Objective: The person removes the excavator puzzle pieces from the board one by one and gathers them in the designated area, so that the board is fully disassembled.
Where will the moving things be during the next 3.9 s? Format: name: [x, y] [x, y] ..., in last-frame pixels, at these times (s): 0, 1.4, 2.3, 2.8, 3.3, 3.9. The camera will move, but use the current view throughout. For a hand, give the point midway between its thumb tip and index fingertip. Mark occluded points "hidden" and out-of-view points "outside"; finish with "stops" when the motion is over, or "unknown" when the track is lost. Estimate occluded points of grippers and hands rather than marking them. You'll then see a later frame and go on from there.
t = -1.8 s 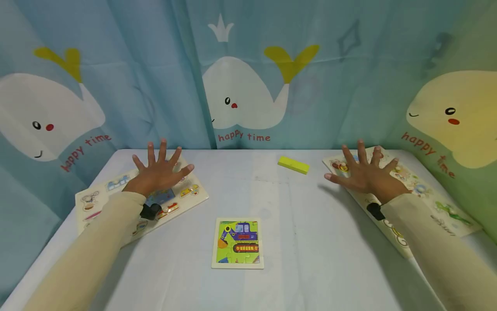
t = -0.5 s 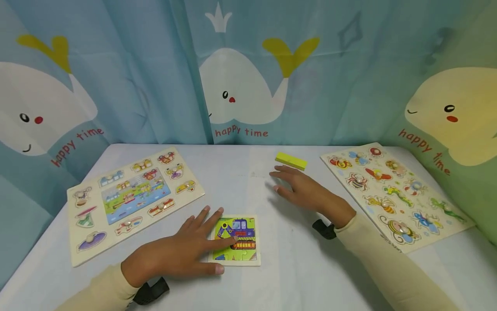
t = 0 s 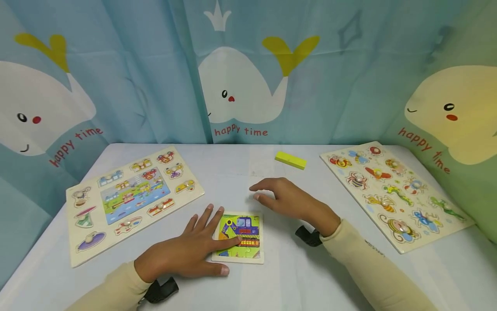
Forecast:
excavator puzzle board: [239, 238] [251, 234] hidden hidden [251, 235] [251, 235]
green puzzle piece with excavator arm joint: [228, 223] [228, 223] [228, 223] [237, 216] [236, 219] [253, 207]
left hand: [246, 255] [255, 245] unknown
right hand: [262, 195] [248, 217] [247, 214] [248, 211] [245, 217] [263, 201]

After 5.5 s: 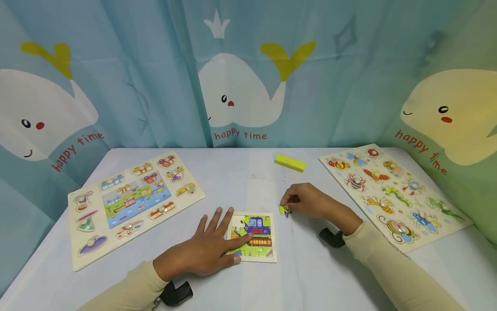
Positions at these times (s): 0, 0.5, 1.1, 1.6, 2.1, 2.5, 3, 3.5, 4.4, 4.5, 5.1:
right hand: [295, 207] [295, 207] [294, 205] [272, 204] [258, 217] [256, 219] [257, 218] stops

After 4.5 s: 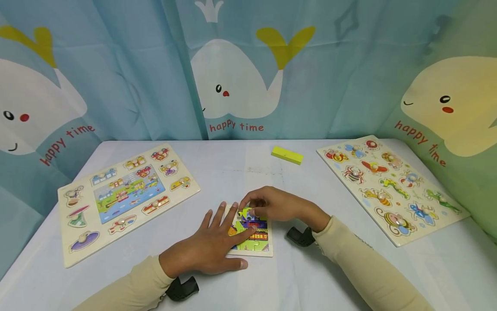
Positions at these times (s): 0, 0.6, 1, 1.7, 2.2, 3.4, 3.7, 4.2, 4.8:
green puzzle piece with blue cab window: [248, 213] [249, 213] [261, 209] [285, 205] [298, 201] stops
right hand: [254, 213] [256, 210] [270, 206] [293, 201] [306, 198] [306, 194] [303, 186] [284, 192] [270, 206]

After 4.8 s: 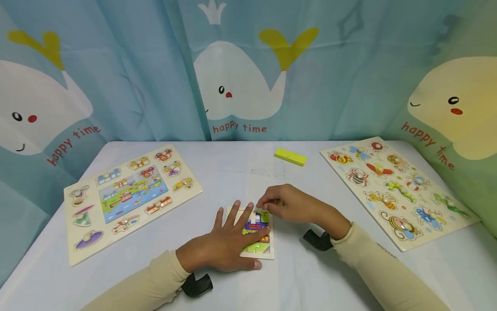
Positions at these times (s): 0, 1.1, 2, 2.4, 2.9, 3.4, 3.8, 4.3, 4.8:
green puzzle piece with purple cab rear: [264, 218] [264, 218] [263, 216] [263, 216] [264, 215] [264, 211] [267, 209] [285, 206] [301, 207]
right hand: [272, 208] [270, 219] [272, 218] [270, 215] [270, 214] [271, 207] [275, 205] [293, 201] [310, 203]

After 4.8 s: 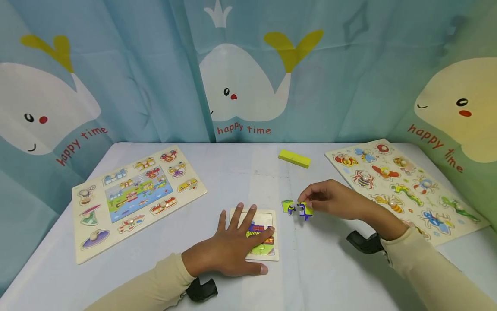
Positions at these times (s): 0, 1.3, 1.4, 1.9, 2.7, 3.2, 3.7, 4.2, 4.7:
green puzzle piece with purple cab rear: [305, 209] [325, 207] stops
right hand: [314, 205] [332, 201] [331, 201] [318, 194] [278, 210] [265, 213] [254, 219] [250, 222] [249, 224]

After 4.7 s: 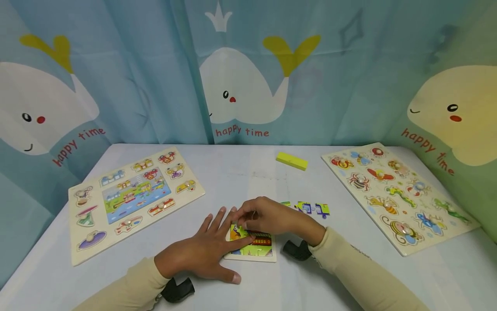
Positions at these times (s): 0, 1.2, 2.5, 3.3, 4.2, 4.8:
green puzzle piece with orange bucket: [237, 232] [238, 230] [273, 213] [290, 221] [291, 225] [291, 226]
right hand: [248, 225] [245, 226] [280, 207] [297, 216] [299, 214] [286, 207]

